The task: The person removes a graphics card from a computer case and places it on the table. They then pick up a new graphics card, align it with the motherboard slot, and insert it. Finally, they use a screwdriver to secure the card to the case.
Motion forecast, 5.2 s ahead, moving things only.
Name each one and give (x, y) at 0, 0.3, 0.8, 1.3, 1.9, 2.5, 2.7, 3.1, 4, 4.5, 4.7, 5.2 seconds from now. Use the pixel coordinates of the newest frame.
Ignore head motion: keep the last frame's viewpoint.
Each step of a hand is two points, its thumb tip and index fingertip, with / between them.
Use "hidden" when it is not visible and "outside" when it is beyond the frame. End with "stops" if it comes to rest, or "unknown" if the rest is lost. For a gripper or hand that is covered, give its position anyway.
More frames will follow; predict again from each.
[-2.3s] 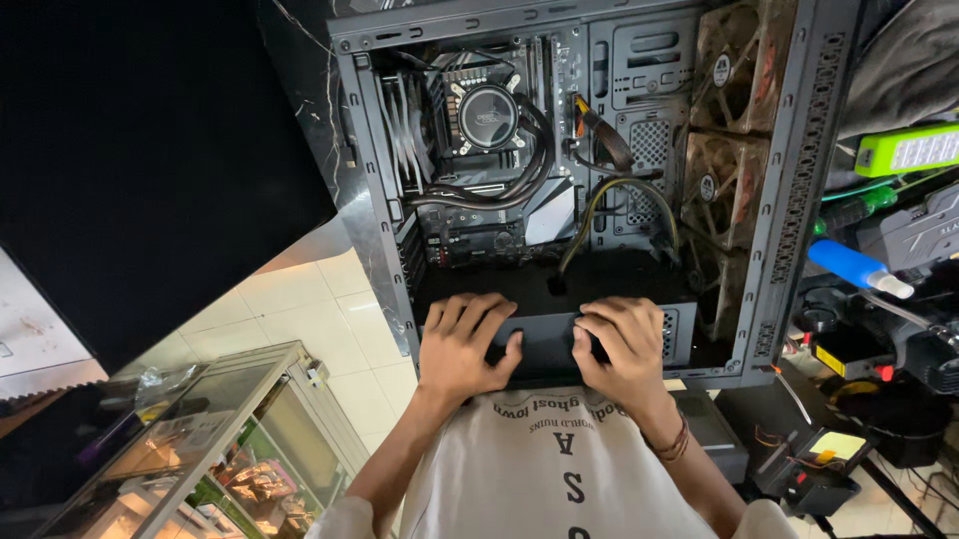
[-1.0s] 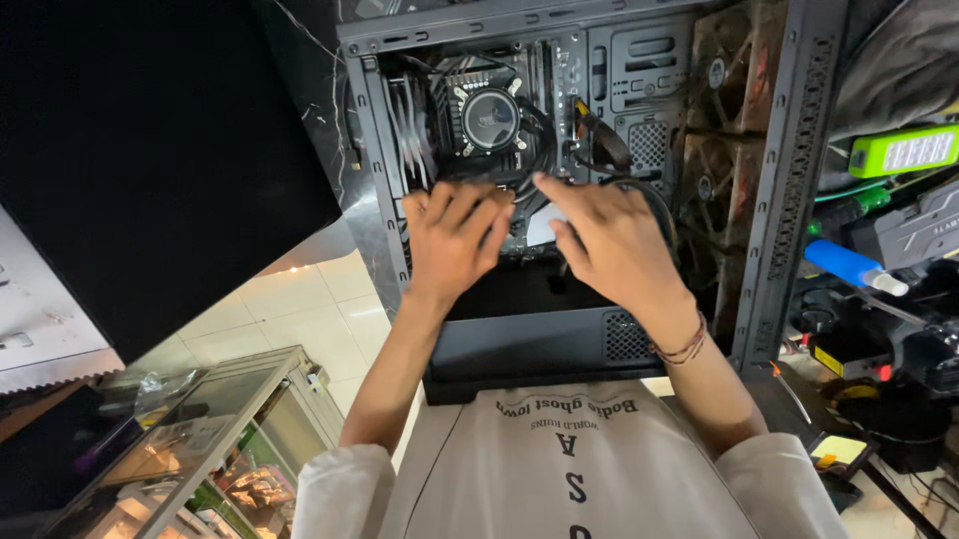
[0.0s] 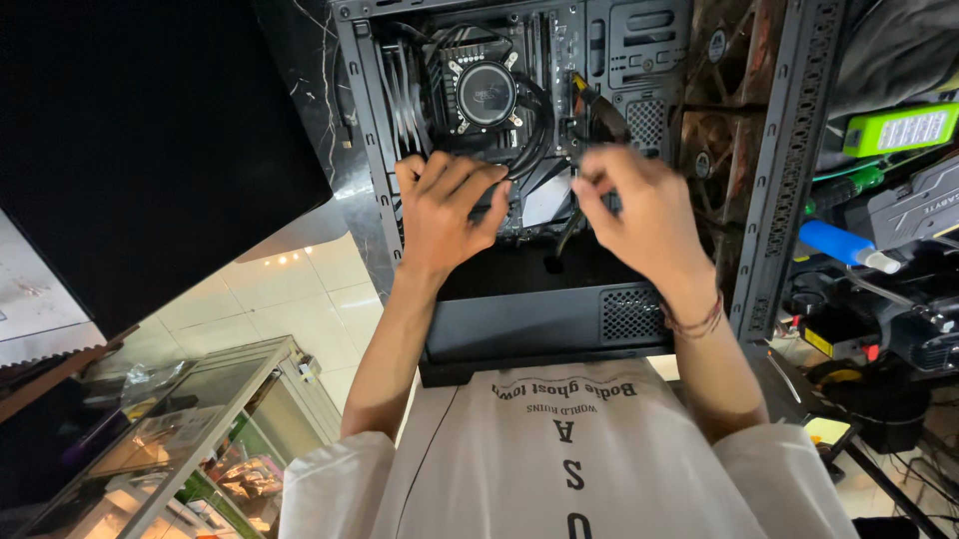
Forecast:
left hand: (505, 178)/(507, 179) (507, 177)/(507, 179) (506, 178)/(507, 179) (515, 194)/(517, 194) (528, 217)/(523, 218) (532, 68)/(533, 76) (536, 69)/(543, 67) (551, 57)/(558, 59) (553, 51)/(561, 32) (582, 91)/(604, 82) (638, 171)/(636, 170) (738, 276)/(738, 279)
right hand: (571, 187)/(579, 173) (587, 220)/(594, 207) (583, 218)/(592, 213) (587, 218)/(587, 211) (581, 221)/(581, 208) (579, 53)/(582, 57) (577, 35)/(607, 47) (581, 31)/(613, 48) (572, 41)/(597, 54) (606, 86)/(597, 97) (658, 171)/(644, 186) (731, 289)/(737, 273)

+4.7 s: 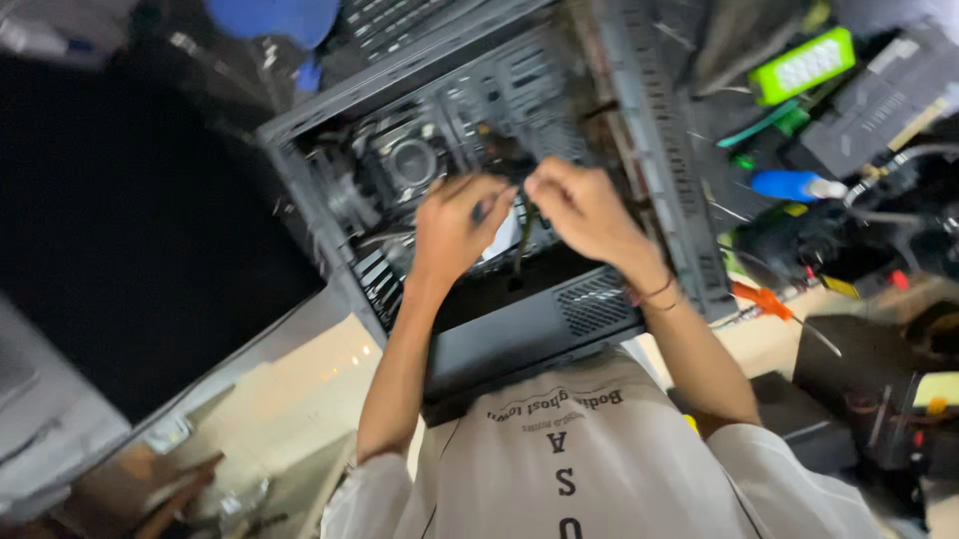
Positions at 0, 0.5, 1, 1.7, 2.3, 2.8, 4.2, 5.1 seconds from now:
green and black screwdriver: (782, 129) (782, 129) (782, 129) (783, 116) (776, 146) (771, 226) (542, 261) (559, 227)
left hand: (511, 190)/(509, 191) (639, 245)/(640, 247) (803, 165)/(800, 175) (769, 146)/(743, 129) (769, 184)/(743, 152) (783, 189)/(787, 151) (477, 266)/(480, 252) (495, 265)/(498, 249)
right hand: (537, 185)/(535, 200) (646, 258)/(644, 242) (776, 176)/(761, 190) (697, 190)/(700, 172) (725, 200)/(722, 176) (759, 274)/(751, 246) (557, 278)/(554, 261) (566, 244)/(561, 215)

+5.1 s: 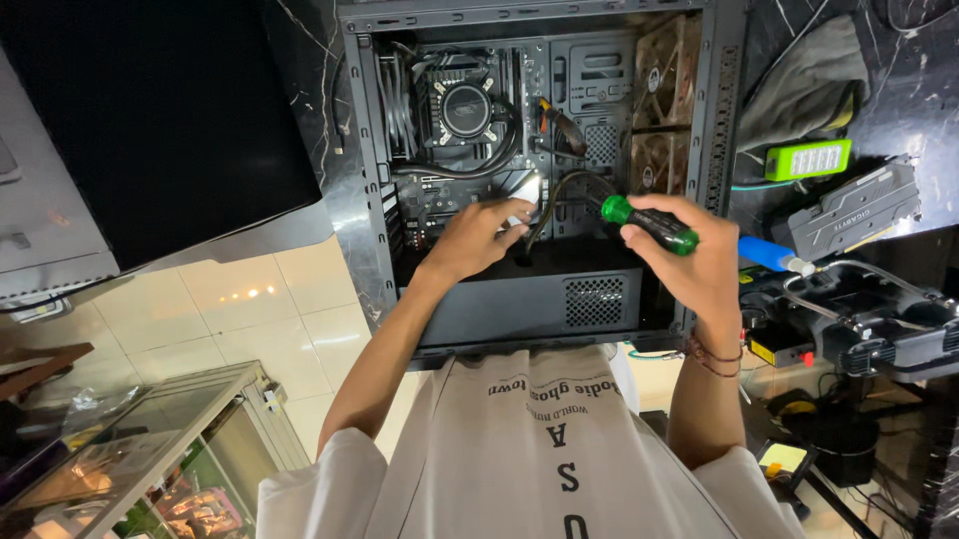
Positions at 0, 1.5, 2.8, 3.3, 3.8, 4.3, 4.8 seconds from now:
green and black screwdriver: (619, 211) (586, 49) (565, 38) (555, 41) (566, 45) (569, 46) (571, 56)
left hand: (521, 228)/(531, 214) (525, 81)/(533, 62) (533, 69)/(534, 84) (529, 69)/(533, 79) (539, 59)/(540, 72) (529, 64)/(538, 70) (546, 62)/(547, 59)
right hand: (621, 229)/(629, 200) (578, 56)/(588, 40) (554, 55)/(589, 24) (598, 53)/(558, 39) (573, 56)/(584, 39) (560, 56)/(598, 20) (589, 74)/(570, 35)

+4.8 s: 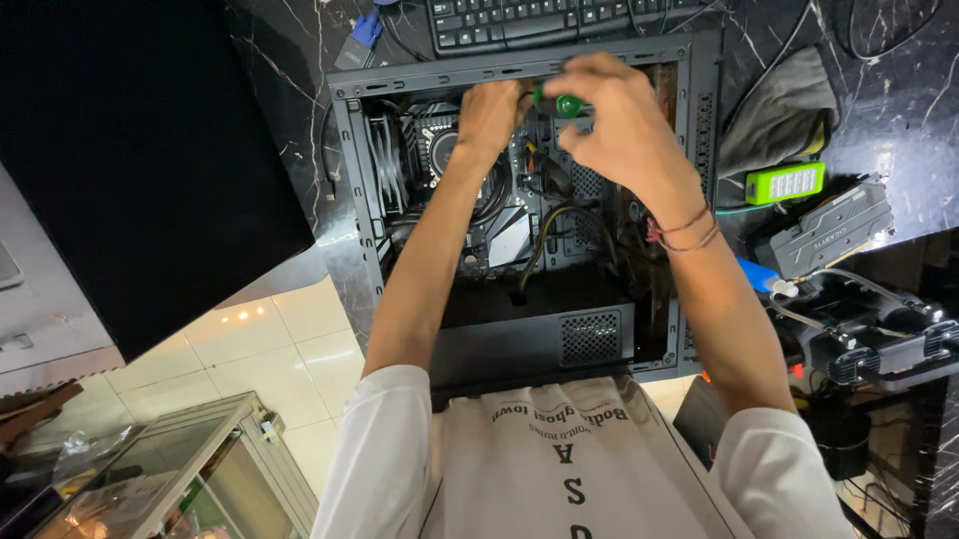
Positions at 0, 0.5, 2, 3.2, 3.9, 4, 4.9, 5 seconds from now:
green and black screwdriver: (551, 100) (550, 101) (551, 91) (559, 100) (564, 95) (567, 94) (610, 141) (609, 147)
left hand: (527, 100)/(527, 97) (510, 100)/(518, 108) (524, 102)/(528, 98) (498, 111)/(502, 111) (495, 109)/(505, 88) (495, 108)/(508, 89) (520, 120)/(533, 93) (529, 124)/(535, 105)
right hand: (569, 125)/(550, 90) (580, 123)/(540, 110) (550, 95)/(562, 81) (555, 113)/(564, 94) (568, 111)/(575, 88) (571, 112)/(578, 89) (630, 155)/(652, 144) (630, 160)/(650, 150)

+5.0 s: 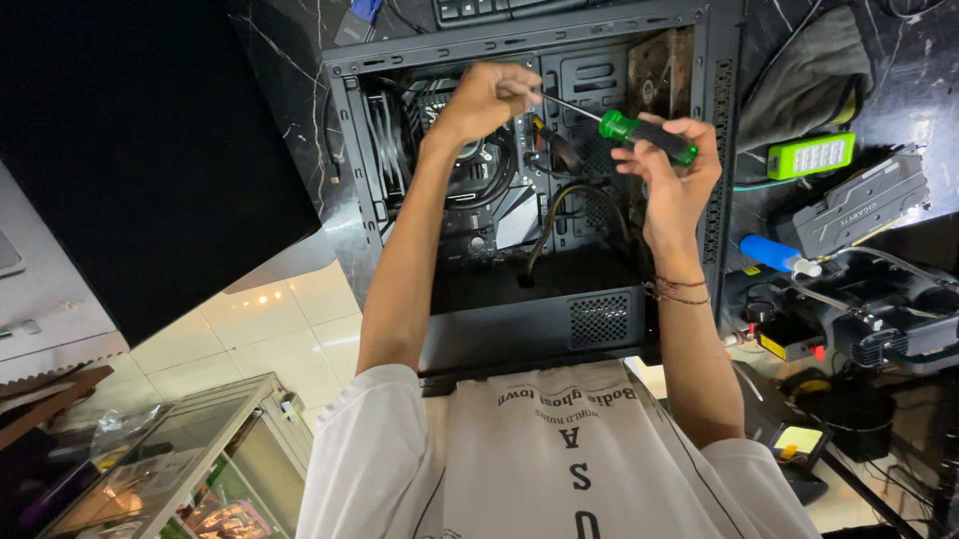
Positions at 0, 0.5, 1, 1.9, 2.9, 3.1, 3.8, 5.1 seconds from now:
green and black screwdriver: (619, 127) (626, 129) (617, 121) (542, 90) (511, 74) (501, 76) (497, 76) (491, 79)
left hand: (536, 104)/(543, 84) (514, 86)/(531, 85) (478, 106)/(472, 106) (481, 128)/(492, 116) (477, 120)/(470, 119) (479, 123)/(475, 122) (476, 120)/(475, 115) (469, 115)/(478, 94)
right hand: (641, 142)/(663, 130) (648, 146)/(674, 133) (645, 137)/(669, 124) (555, 106)/(565, 77) (510, 88)/(523, 64) (502, 89)/(512, 66) (498, 88)/(506, 65) (494, 93)/(501, 72)

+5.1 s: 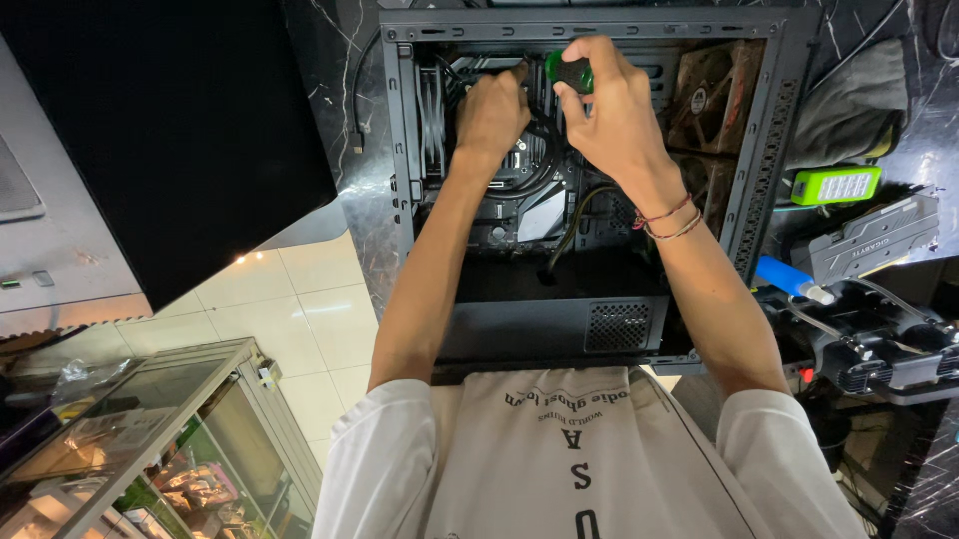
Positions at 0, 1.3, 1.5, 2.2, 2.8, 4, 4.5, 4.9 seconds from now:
left hand: (513, 100)/(525, 79) (525, 107)/(516, 102) (524, 104)/(513, 100) (522, 105)/(519, 105) (540, 87)/(555, 55) (545, 84)/(533, 63) (537, 78)/(531, 50) (543, 81)/(545, 57)
right hand: (559, 83)/(573, 62) (580, 96)/(577, 64) (562, 87)/(580, 50) (588, 82)/(561, 57) (550, 71)/(565, 60) (552, 90)/(579, 68) (543, 93)/(555, 53) (579, 81)/(556, 53)

